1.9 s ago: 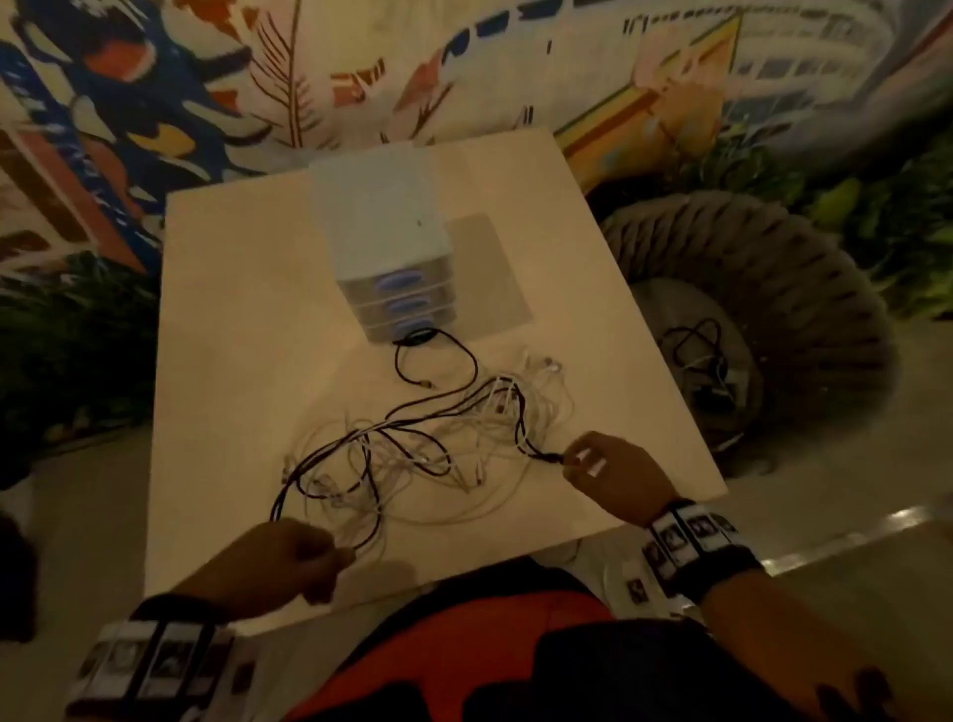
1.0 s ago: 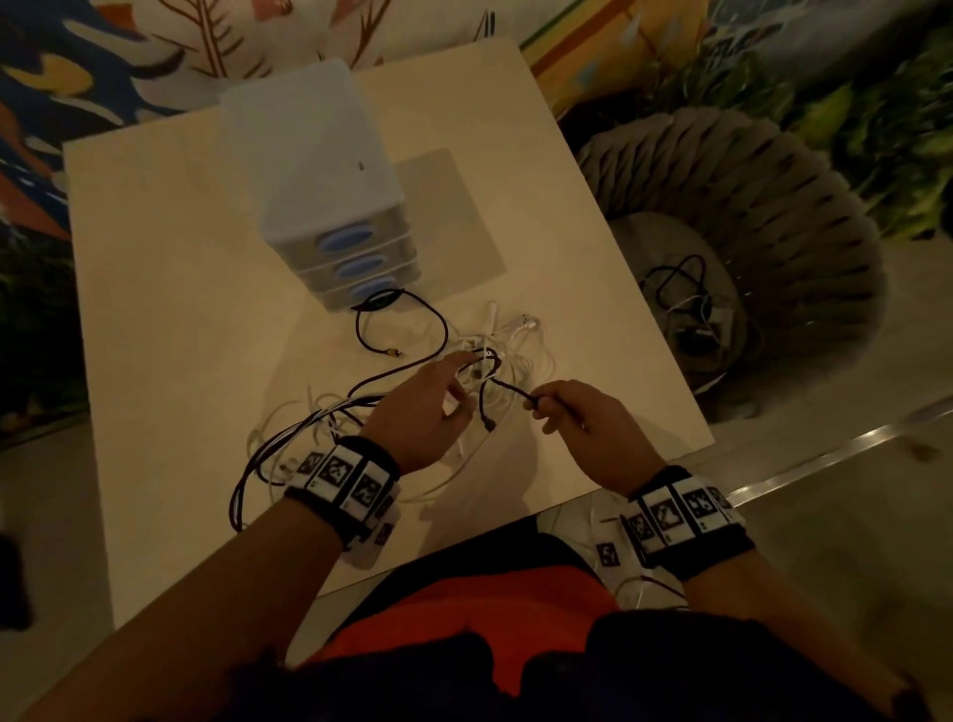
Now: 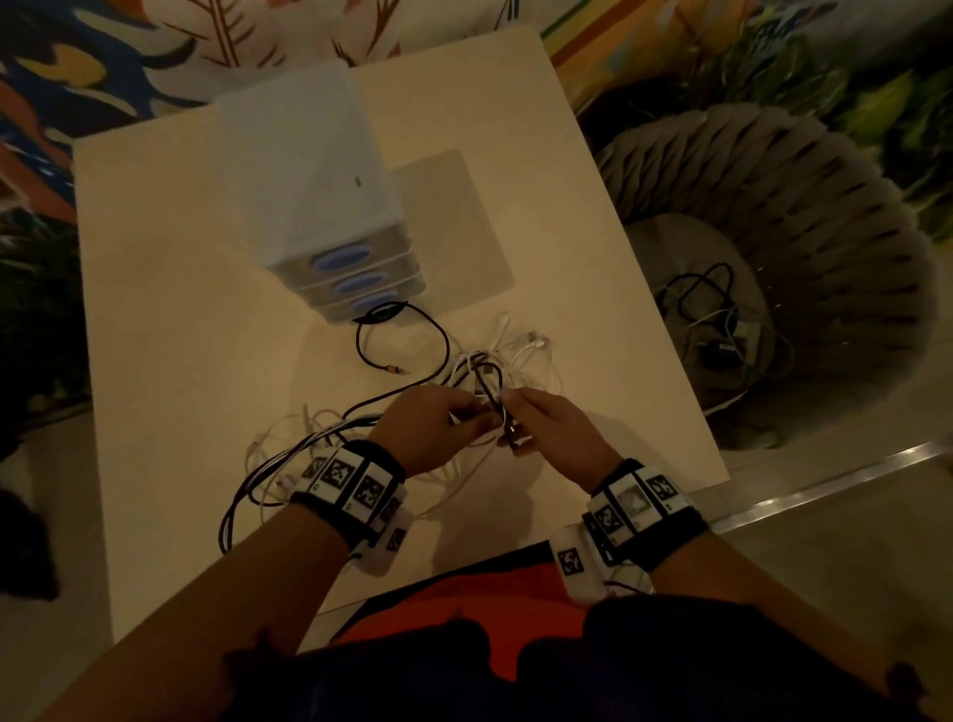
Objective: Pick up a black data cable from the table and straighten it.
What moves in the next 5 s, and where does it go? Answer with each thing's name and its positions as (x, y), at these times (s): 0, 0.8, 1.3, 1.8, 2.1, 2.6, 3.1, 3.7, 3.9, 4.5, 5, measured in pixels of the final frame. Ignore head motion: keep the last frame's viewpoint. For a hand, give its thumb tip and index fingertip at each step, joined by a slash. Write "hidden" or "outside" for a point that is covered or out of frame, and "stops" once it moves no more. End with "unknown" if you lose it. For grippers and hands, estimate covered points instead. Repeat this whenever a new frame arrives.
black cable with gold plugs: (343, 426) (320, 433) (354, 420) (306, 436) (299, 436) (405, 331) (417, 352) (411, 404) (415, 404) (383, 394) (357, 346)
thin black USB cable: (424, 380) (481, 387) (457, 395) (398, 420) stops
tangle of white cables: (484, 380) (482, 396) (457, 385) (466, 416) (464, 414) (457, 406) (436, 436) (436, 436) (436, 436) (421, 436) (428, 421)
left hand: (499, 415)/(487, 425) (441, 359)/(451, 383) (518, 443)/(526, 440) (452, 399)/(449, 384) (467, 379)/(465, 371) (402, 333)/(411, 326) (422, 361)/(419, 359) (396, 412)/(405, 393) (408, 404)/(414, 393) (388, 405)/(394, 379) (307, 351)/(335, 370)
right hand: (502, 389)/(490, 414) (532, 395)/(525, 412) (501, 370)/(501, 375) (507, 353)/(489, 364) (492, 353)/(482, 370) (517, 324)/(520, 341) (455, 380)/(447, 301) (491, 389)/(490, 409) (481, 403)/(483, 417) (436, 367)/(428, 376) (456, 345)/(464, 358)

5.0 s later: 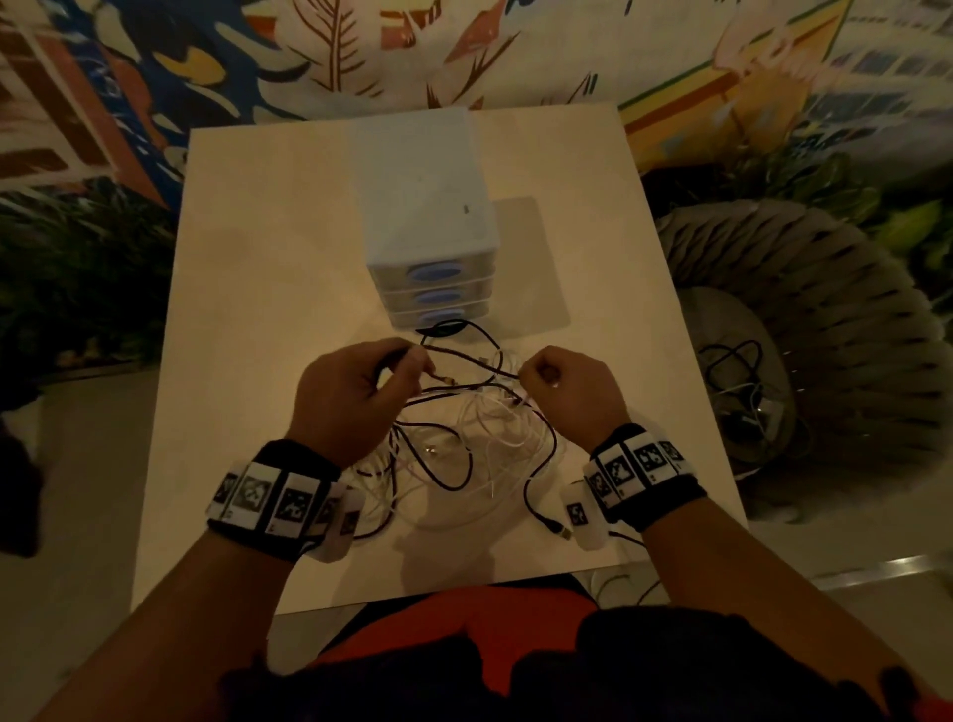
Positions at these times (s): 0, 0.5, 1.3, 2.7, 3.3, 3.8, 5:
black cable with gold plugs: (444, 350) (450, 343) (427, 379) (372, 388) (366, 383) (369, 328) (337, 277)
tangle of white cables: (488, 432) (478, 445) (478, 445) (421, 461) (423, 446) (416, 431) (416, 431)
left hand: (417, 345)/(430, 367) (438, 347)/(453, 372) (420, 385)/(418, 377) (389, 394)/(373, 328) (386, 381)/(390, 366) (329, 337)/(323, 336) (425, 345)/(430, 353)
right hand: (524, 367)/(528, 380) (486, 366)/(504, 288) (518, 419)/(502, 390) (412, 375)/(402, 388) (410, 355)/(413, 375) (485, 355)/(494, 348) (415, 333)/(411, 313)

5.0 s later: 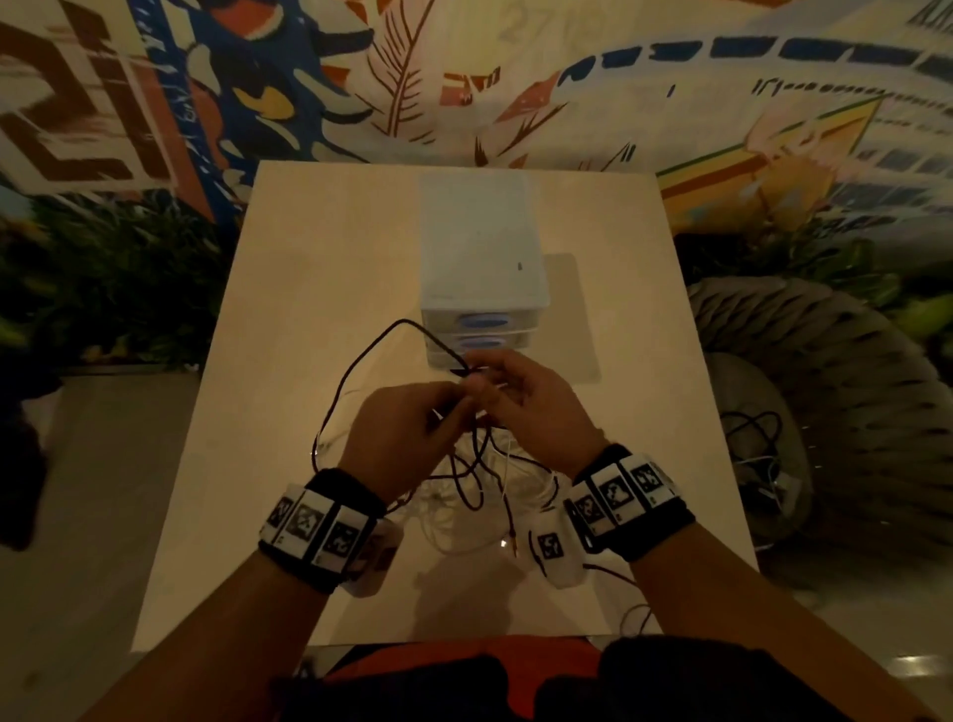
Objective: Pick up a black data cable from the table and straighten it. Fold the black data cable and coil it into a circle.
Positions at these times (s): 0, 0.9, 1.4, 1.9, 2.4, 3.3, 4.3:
black cable with gold plugs: (402, 322) (470, 311) (472, 326) (376, 308) (362, 283) (380, 328) (349, 367)
left hand: (478, 395)/(477, 401) (379, 418)/(343, 374) (353, 407)/(347, 408) (308, 361)/(327, 385) (359, 327)/(387, 348) (436, 424)/(425, 425) (362, 403)/(375, 408)
right hand: (469, 381)/(464, 361) (680, 314)/(651, 339) (689, 356)/(661, 381) (580, 395)/(563, 423) (476, 432)/(477, 387) (446, 388)/(447, 400) (510, 377)/(504, 377)

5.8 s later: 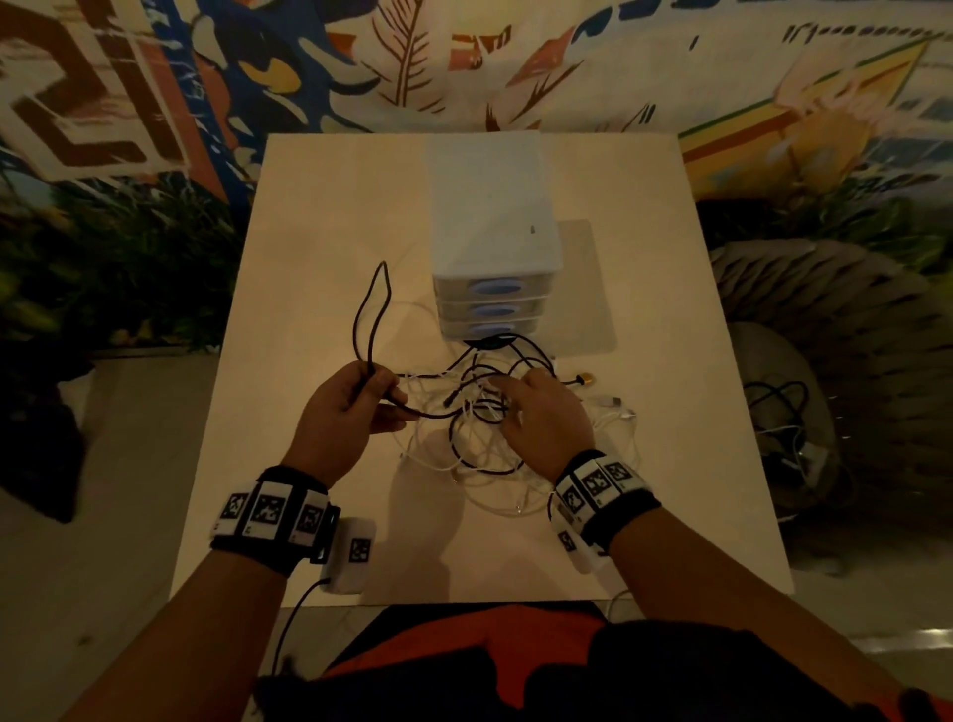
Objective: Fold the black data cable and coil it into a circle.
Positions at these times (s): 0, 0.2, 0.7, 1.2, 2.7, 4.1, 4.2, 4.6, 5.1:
black cable with gold plugs: (371, 335) (366, 331) (367, 354) (358, 342) (329, 374) (491, 383) (493, 381) (488, 462) (503, 358)
tangle of white cables: (491, 435) (486, 436) (502, 433) (509, 438) (479, 458) (478, 437) stops
left hand: (382, 373)/(396, 384) (378, 370)/(392, 381) (392, 399)/(366, 434) (483, 400)/(490, 373) (454, 392)/(435, 400) (427, 379)/(435, 375) (426, 363)/(432, 360) (436, 365)/(436, 362) (450, 374)/(456, 376)
right hand: (507, 415)/(492, 388) (485, 417)/(492, 403) (505, 385)/(515, 387) (495, 388)/(480, 381) (457, 392)/(462, 379) (550, 330)/(557, 353) (560, 351)/(551, 370) (423, 380)/(437, 398) (566, 303)/(568, 329)

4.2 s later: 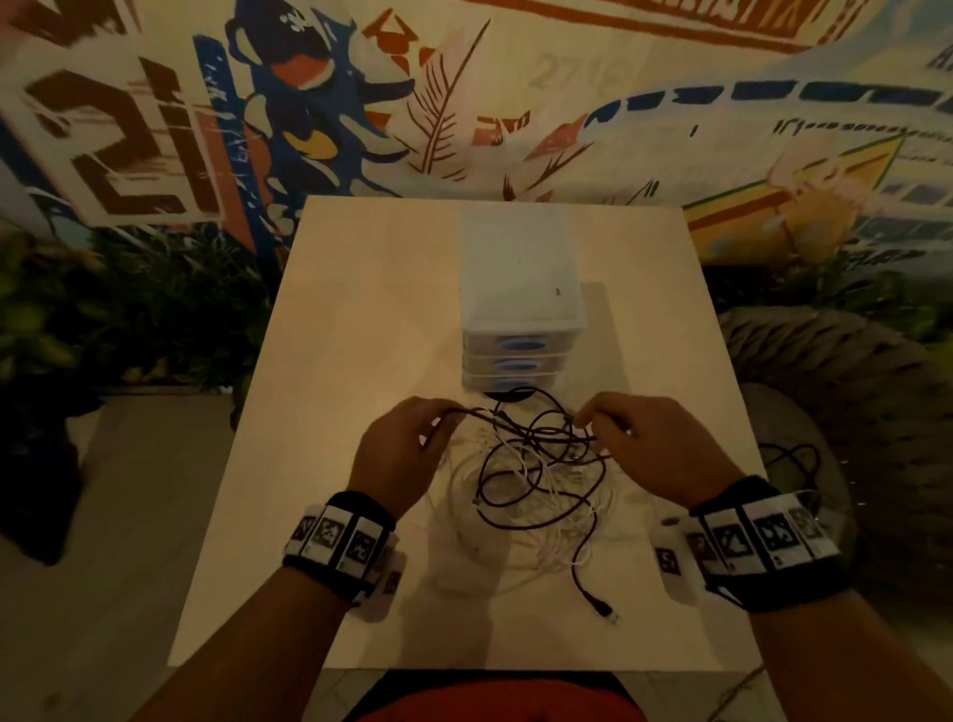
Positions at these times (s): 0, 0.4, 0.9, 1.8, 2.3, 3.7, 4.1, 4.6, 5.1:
black cable with gold plugs: (521, 435) (519, 516) (531, 412) (510, 374) (509, 376) (462, 339) (532, 393) (446, 370) (406, 360)
tangle of white cables: (529, 499) (529, 499) (529, 499) (529, 499) (529, 499) (529, 500) (539, 520) (513, 494) (499, 485)
left hand: (456, 414)/(461, 411) (465, 417)/(465, 413) (476, 426)/(481, 428) (482, 421)/(481, 457) (319, 335)/(373, 383) (465, 390)/(456, 435) (497, 450)/(481, 463) (431, 406)/(417, 447) (392, 399)/(383, 444)
right hand: (588, 407)/(579, 425) (467, 432)/(475, 450) (598, 363)/(596, 387) (545, 347)/(542, 363) (680, 414)/(690, 448) (537, 458)/(538, 469) (501, 431)/(490, 429) (517, 487)/(507, 466) (497, 471)/(499, 466)

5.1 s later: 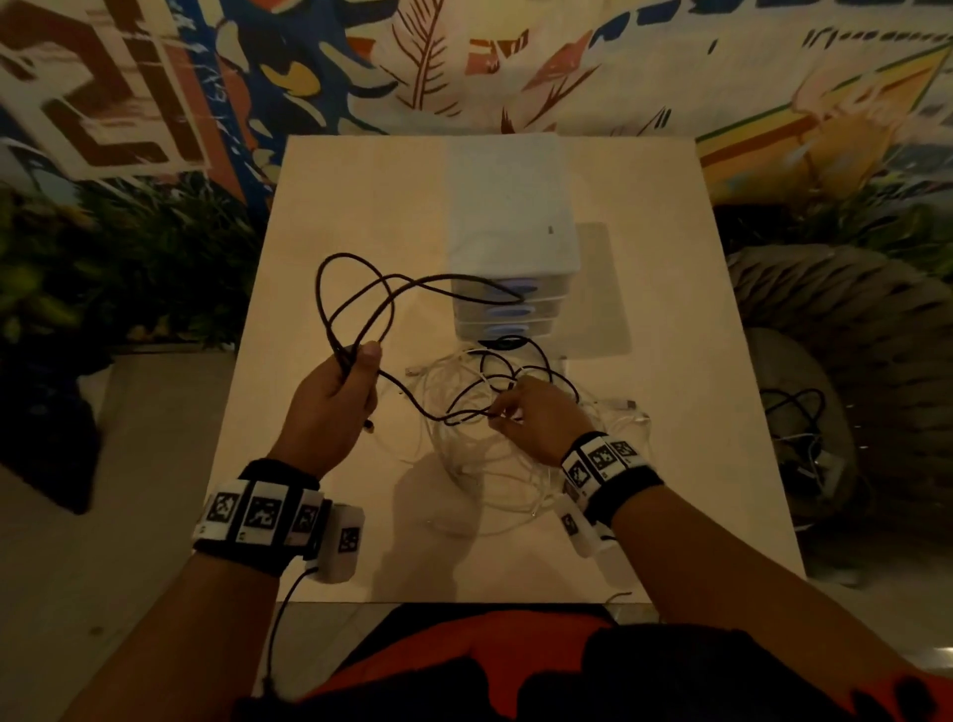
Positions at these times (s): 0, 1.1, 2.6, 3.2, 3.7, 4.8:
black cable with gold plugs: (387, 305) (351, 353) (466, 342) (379, 420) (420, 373) (452, 442)
tangle of white cables: (491, 432) (521, 447) stops
left hand: (374, 346)/(367, 391) (496, 387)/(499, 362) (426, 355)/(428, 356) (384, 491)/(388, 462) (398, 391)/(399, 423) (392, 257)/(449, 320)
right hand: (489, 418)/(492, 413) (507, 387)/(504, 381) (627, 329)/(628, 357) (543, 417)/(545, 425) (558, 404)/(559, 395) (816, 534)/(763, 551)

